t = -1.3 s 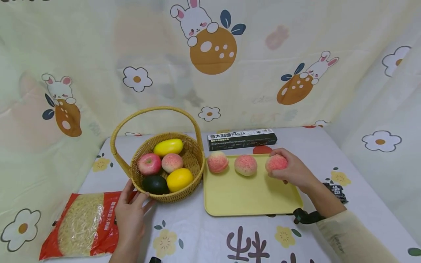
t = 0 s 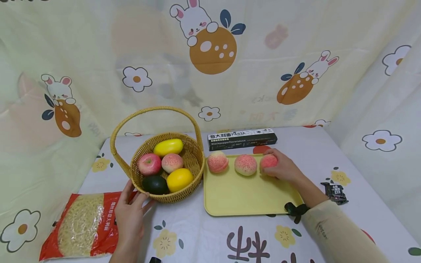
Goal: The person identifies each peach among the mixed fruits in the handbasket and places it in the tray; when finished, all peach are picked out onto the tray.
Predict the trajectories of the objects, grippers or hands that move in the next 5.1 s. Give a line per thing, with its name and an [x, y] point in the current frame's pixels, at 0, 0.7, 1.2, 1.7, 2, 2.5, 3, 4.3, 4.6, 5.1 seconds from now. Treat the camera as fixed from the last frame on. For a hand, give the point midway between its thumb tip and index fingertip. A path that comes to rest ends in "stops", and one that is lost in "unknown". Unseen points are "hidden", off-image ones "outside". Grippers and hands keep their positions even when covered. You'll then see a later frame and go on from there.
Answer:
right hand: [267, 161] [267, 160] [269, 159] [278, 156] [281, 159] [272, 166] [254, 171] [186, 154] [182, 156] [175, 154]

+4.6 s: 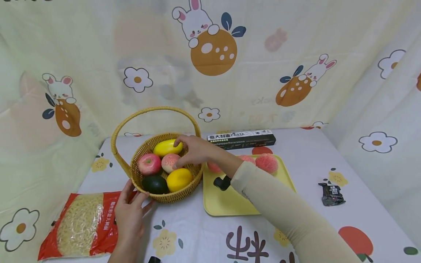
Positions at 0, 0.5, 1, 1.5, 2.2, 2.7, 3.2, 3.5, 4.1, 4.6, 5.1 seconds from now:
pink and cream peach: [172, 164] [172, 164] [172, 164] [172, 164] [172, 164] [171, 163] [169, 162] [169, 160] [169, 158] [169, 154] [165, 160]
right hand: [182, 156] [175, 154] [169, 156] [167, 160] [171, 167] [174, 166] [174, 163] [172, 164] [172, 161] [172, 159] [168, 165]

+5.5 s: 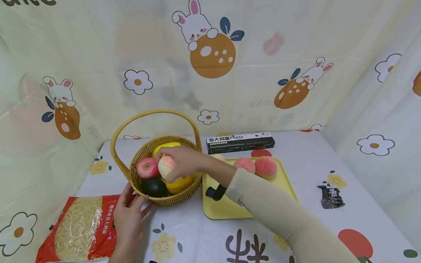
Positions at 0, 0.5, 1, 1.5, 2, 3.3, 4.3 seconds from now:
pink and cream peach: [168, 167] [186, 169] [199, 172] [215, 174] [234, 178] [222, 192] [223, 193]
right hand: [171, 171] [188, 172] [201, 175] [216, 177] [234, 179] [223, 192] [223, 190]

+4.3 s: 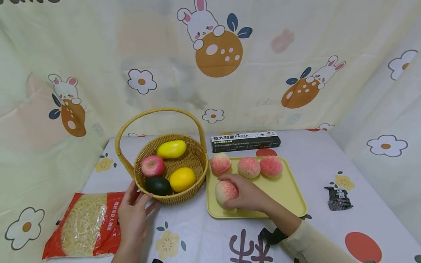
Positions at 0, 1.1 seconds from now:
pink and cream peach: [227, 193] [219, 189]
right hand: [227, 190] [244, 191]

